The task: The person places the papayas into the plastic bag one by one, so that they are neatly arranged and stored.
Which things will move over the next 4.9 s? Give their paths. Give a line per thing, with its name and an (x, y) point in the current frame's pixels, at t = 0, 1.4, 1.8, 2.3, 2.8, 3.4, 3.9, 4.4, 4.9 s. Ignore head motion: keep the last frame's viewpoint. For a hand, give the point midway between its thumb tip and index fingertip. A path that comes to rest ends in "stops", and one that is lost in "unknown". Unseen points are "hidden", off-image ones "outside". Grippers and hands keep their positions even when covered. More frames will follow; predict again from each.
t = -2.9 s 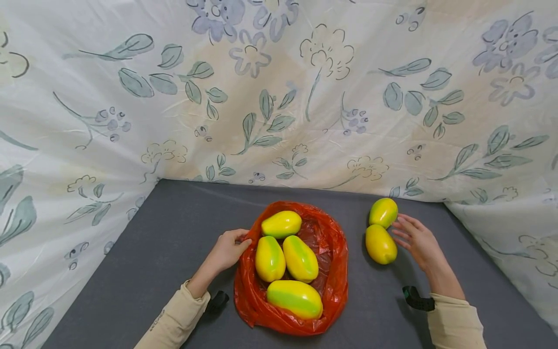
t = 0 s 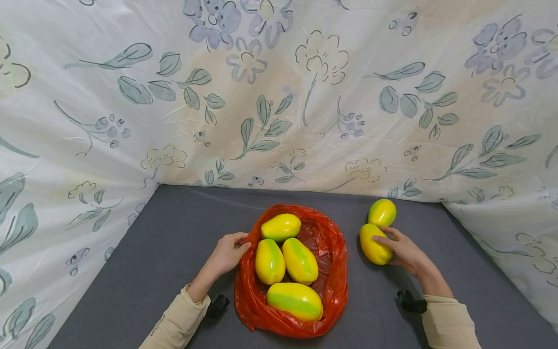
yellow papaya: (376, 243) (372, 231) (368, 230) (352, 233) (341, 232) (338, 226) (328, 228) (322, 230) (318, 231)
right hand: (380, 232) (380, 219) (375, 217) (359, 221) (347, 219) (344, 215) (333, 218) (325, 220) (321, 221)

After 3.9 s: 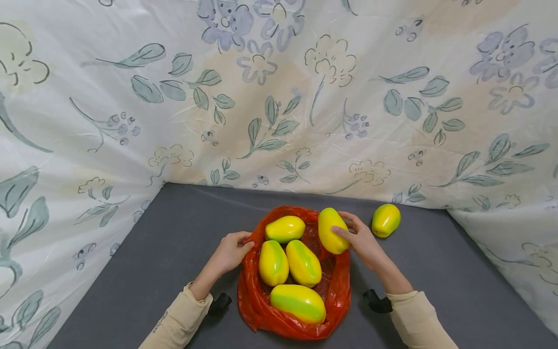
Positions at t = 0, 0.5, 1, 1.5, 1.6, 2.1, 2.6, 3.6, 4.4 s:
yellow papaya: (333, 231) (327, 232) (322, 233) (318, 235) stops
right hand: (338, 221) (330, 222) (325, 224) (321, 226) (321, 226) (321, 230) (321, 230) (335, 221) (352, 214)

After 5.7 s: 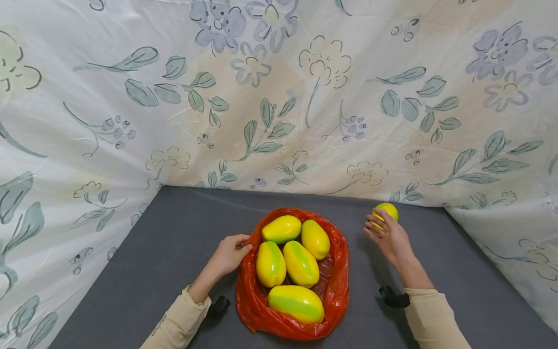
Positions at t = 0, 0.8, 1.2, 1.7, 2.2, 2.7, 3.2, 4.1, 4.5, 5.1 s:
right hand: (379, 210) (397, 210) (405, 213) (412, 216) (413, 217) (412, 217) (407, 214) (398, 213) stops

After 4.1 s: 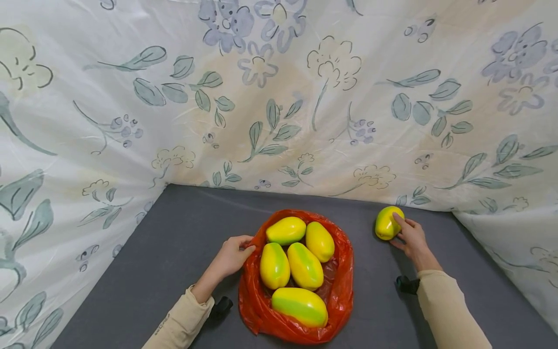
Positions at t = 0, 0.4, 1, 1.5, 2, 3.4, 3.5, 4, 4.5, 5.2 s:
yellow papaya with a green streak: (389, 223) (389, 223) (389, 223) (389, 222) (388, 219) (388, 227) (387, 227) (380, 229) (373, 234) (359, 240)
right hand: (405, 217) (404, 216) (401, 217) (400, 216) (399, 213) (400, 221) (399, 221) (392, 223) (383, 226) (371, 231)

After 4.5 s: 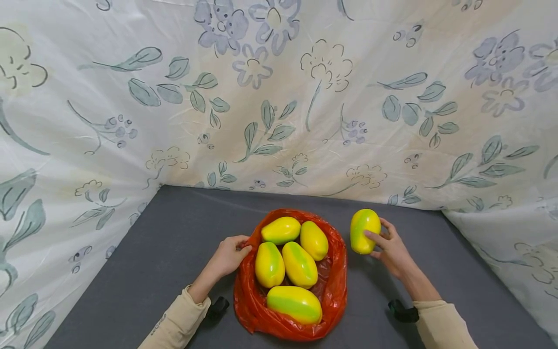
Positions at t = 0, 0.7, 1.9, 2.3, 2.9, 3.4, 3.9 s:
yellow papaya with a green streak: (365, 232) (353, 238) (338, 258) (337, 264) (331, 274) (330, 279) (328, 282)
right hand: (375, 224) (364, 229) (347, 247) (345, 254) (343, 257) (341, 260) (341, 262)

